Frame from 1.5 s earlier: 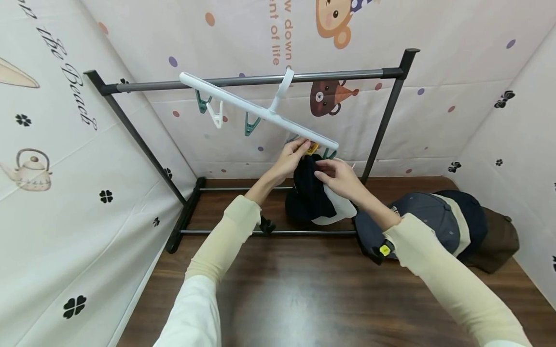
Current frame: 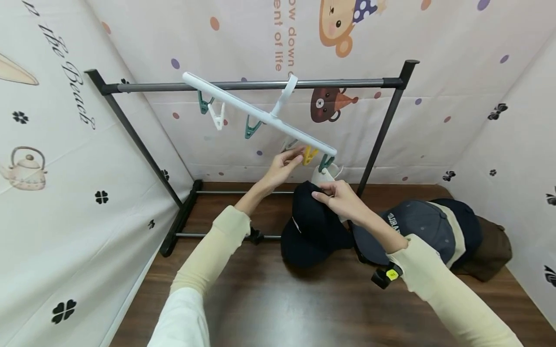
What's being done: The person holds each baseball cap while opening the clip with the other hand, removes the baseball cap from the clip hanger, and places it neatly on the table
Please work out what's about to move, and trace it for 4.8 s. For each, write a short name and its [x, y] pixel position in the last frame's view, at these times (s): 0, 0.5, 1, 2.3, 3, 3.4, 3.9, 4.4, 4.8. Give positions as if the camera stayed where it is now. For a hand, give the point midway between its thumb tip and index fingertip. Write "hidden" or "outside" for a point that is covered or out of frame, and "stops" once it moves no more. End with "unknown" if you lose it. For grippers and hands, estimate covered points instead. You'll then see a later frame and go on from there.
black baseball cap with R logo: [313, 227] [332, 231] [354, 238] [393, 231] [394, 232] [389, 233] stops
white baseball cap: [323, 177] [323, 177] [323, 177] [323, 177] [323, 177] [323, 177] [332, 202] [327, 206] [326, 210]
left hand: [305, 151] [257, 165] [215, 177] [208, 189] [246, 187] [312, 171] [332, 152] [335, 155] [338, 152]
right hand: [314, 193] [335, 194] [354, 198] [427, 203] [424, 208] [388, 194] [334, 175] [325, 180] [325, 181]

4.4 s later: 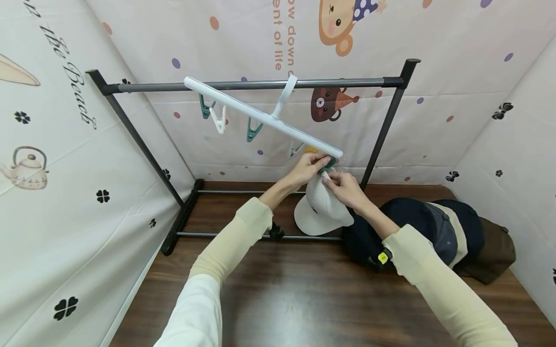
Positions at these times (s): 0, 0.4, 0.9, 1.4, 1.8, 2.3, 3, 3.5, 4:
white baseball cap: [321, 207] [321, 208] [324, 214] [327, 225] [334, 223] [350, 218] [376, 226] [381, 228] [380, 232]
left hand: [335, 155] [338, 152] [341, 146] [335, 144] [311, 155] [260, 161] [224, 174] [218, 182] [216, 184]
right hand: [325, 180] [325, 181] [327, 177] [327, 188] [335, 186] [358, 180] [393, 194] [412, 205] [413, 213]

